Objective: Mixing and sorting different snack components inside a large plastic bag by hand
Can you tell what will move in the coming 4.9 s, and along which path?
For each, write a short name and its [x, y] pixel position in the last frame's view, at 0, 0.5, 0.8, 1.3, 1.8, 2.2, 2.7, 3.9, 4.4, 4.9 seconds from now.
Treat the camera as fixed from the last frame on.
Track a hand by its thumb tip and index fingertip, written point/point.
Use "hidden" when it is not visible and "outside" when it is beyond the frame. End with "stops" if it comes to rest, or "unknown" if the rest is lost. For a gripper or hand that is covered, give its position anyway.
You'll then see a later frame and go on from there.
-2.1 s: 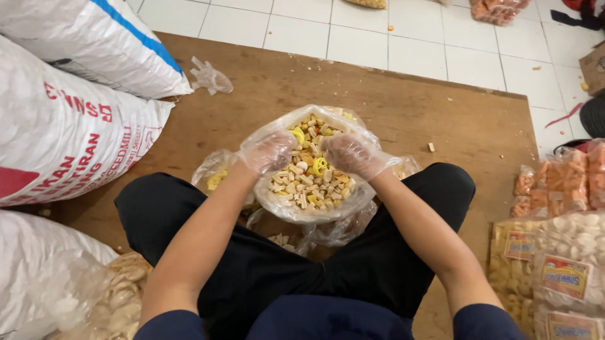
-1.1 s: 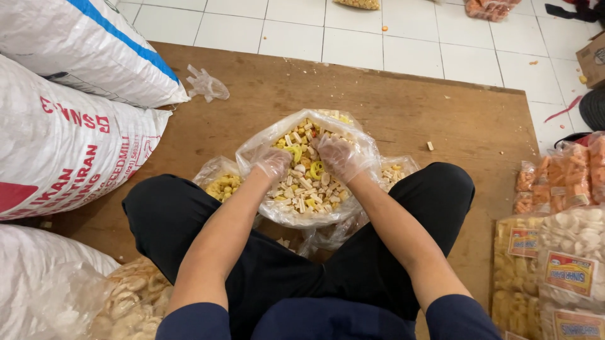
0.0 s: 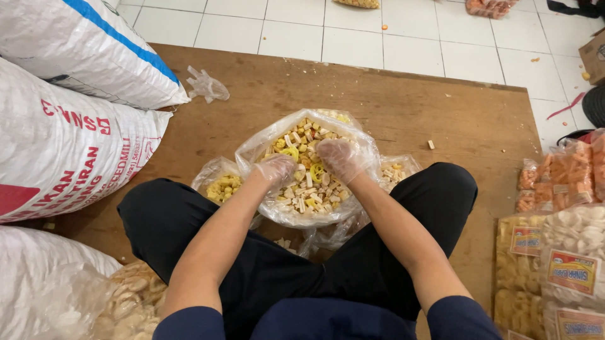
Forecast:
left hand: [288, 183]/[287, 179] [284, 144]/[284, 152] [275, 142]/[271, 149] [241, 144]/[244, 150] [216, 158]/[204, 154] [195, 147]/[193, 155] [222, 155]/[221, 158] [273, 175]/[264, 179] [281, 151]/[274, 157] [292, 167]/[291, 176]
right hand: [336, 140]/[335, 139] [314, 152]/[320, 148] [309, 148]/[313, 144] [272, 165]/[274, 155] [222, 172]/[224, 163] [216, 171]/[213, 161] [254, 159]/[253, 152] [322, 144]/[325, 151] [324, 148]/[326, 148] [310, 164]/[315, 161]

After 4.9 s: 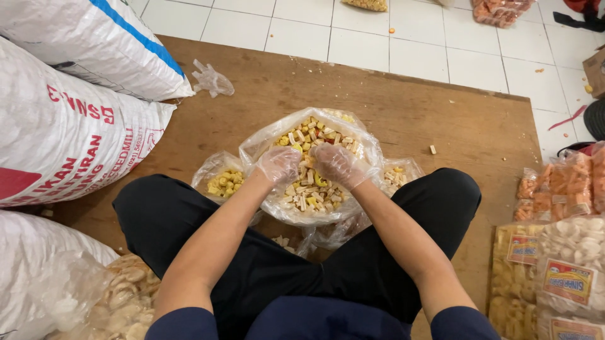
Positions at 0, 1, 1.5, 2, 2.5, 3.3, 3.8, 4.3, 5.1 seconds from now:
yellow snack pieces: hidden hidden hidden [263, 147] [216, 159] hidden hidden hidden hidden
left hand: [296, 162]/[294, 171] [302, 154]/[305, 156] [296, 161]/[292, 154] [226, 152]/[221, 147] [202, 149]/[194, 148] [215, 140]/[213, 148] [292, 159]/[291, 158] [292, 171]/[290, 176] [308, 158]/[307, 164]
right hand: [313, 161]/[318, 158] [308, 157]/[313, 156] [307, 151]/[305, 143] [259, 156]/[259, 144] [216, 167]/[208, 154] [252, 151]/[246, 140] [337, 151]/[337, 147] [342, 148]/[344, 151] [355, 149]/[359, 155]

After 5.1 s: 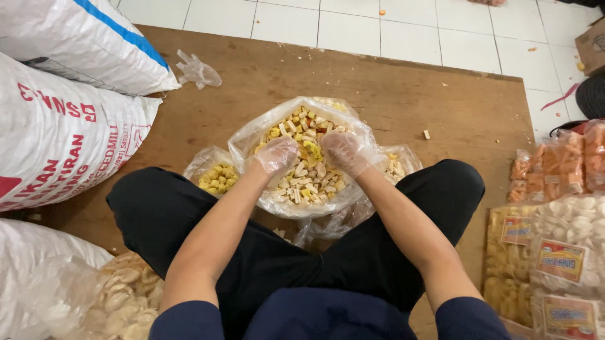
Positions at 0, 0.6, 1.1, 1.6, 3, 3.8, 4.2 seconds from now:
left hand: [296, 152]/[295, 158] [291, 142]/[290, 152] [298, 149]/[294, 152] [269, 150]/[260, 146] [209, 140]/[205, 145] [295, 152]/[294, 159] [298, 150]/[305, 138]
right hand: [344, 140]/[349, 145] [313, 146]/[314, 140] [311, 152]/[312, 144] [293, 157]/[296, 146] [214, 147]/[214, 136] [348, 138]/[341, 128] [326, 133]/[329, 121]

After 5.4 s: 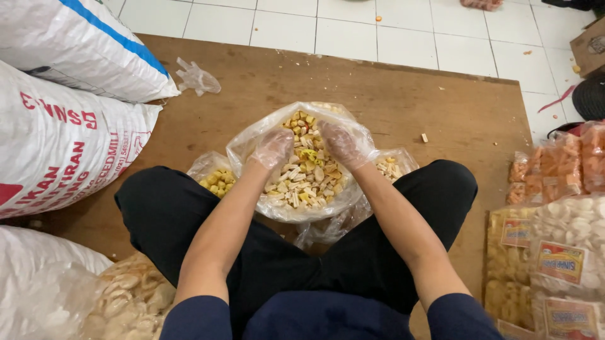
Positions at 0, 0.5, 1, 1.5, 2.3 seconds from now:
left hand: [287, 146]/[289, 155] [291, 140]/[293, 148] [293, 138]/[294, 143] [262, 136]/[251, 143] [183, 139]/[182, 153]
right hand: [316, 129]/[316, 129] [321, 154]/[327, 142] [323, 144]/[324, 150] [287, 146]/[291, 138] [205, 171]/[203, 158]

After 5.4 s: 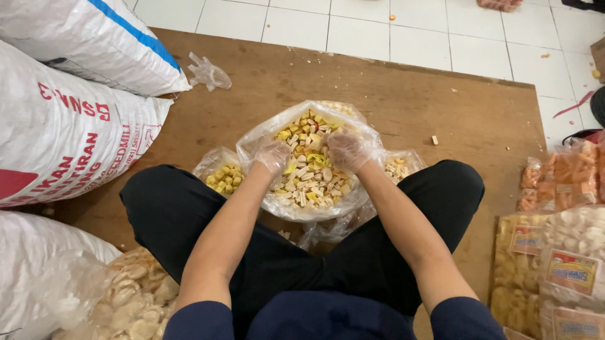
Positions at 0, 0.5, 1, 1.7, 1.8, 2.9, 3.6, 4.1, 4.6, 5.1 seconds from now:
left hand: [257, 140]/[256, 149] [293, 149]/[292, 151] [294, 134]/[288, 138] [220, 136]/[228, 141] [211, 144]/[217, 148] [179, 148]/[183, 155] [267, 150]/[263, 154] [298, 142]/[302, 146] [300, 149]/[306, 152] [298, 152]/[299, 148]
right hand: [338, 125]/[343, 133] [340, 137]/[341, 131] [316, 145]/[325, 141] [247, 168]/[239, 153] [231, 169]/[223, 155] [213, 167]/[204, 151] [301, 149]/[295, 141] [339, 149]/[342, 150] [337, 158]/[324, 160] [339, 158]/[344, 155]

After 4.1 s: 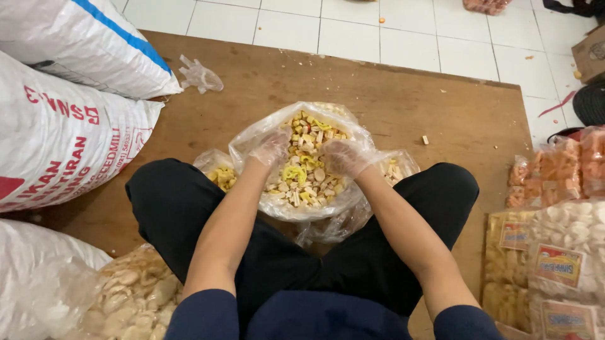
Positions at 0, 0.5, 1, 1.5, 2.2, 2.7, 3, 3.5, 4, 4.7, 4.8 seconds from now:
yellow snack pieces: hidden hidden hidden hidden [295, 137] [295, 134] [291, 137] [233, 136] [191, 155] hidden hidden
yellow snack pieces: hidden hidden hidden hidden [306, 139] [301, 136] [303, 139] [274, 149] [208, 156] hidden hidden
left hand: [290, 142]/[293, 146] [292, 149]/[298, 152] [290, 153]/[291, 148] [296, 143]/[297, 142] [295, 152]/[304, 129] [294, 136]/[295, 139] [297, 142]/[293, 142] [241, 144]/[230, 138] [191, 156]/[181, 157] [179, 150]/[182, 152] [179, 149]/[180, 154]
right hand: [331, 148]/[333, 149] [328, 158]/[316, 160] [331, 157]/[336, 155] [323, 160]/[321, 154] [305, 147]/[303, 135] [302, 143]/[307, 148] [297, 141]/[302, 144] [268, 154]/[272, 147] [206, 165]/[206, 154] [202, 165]/[199, 155] [202, 165]/[198, 154]

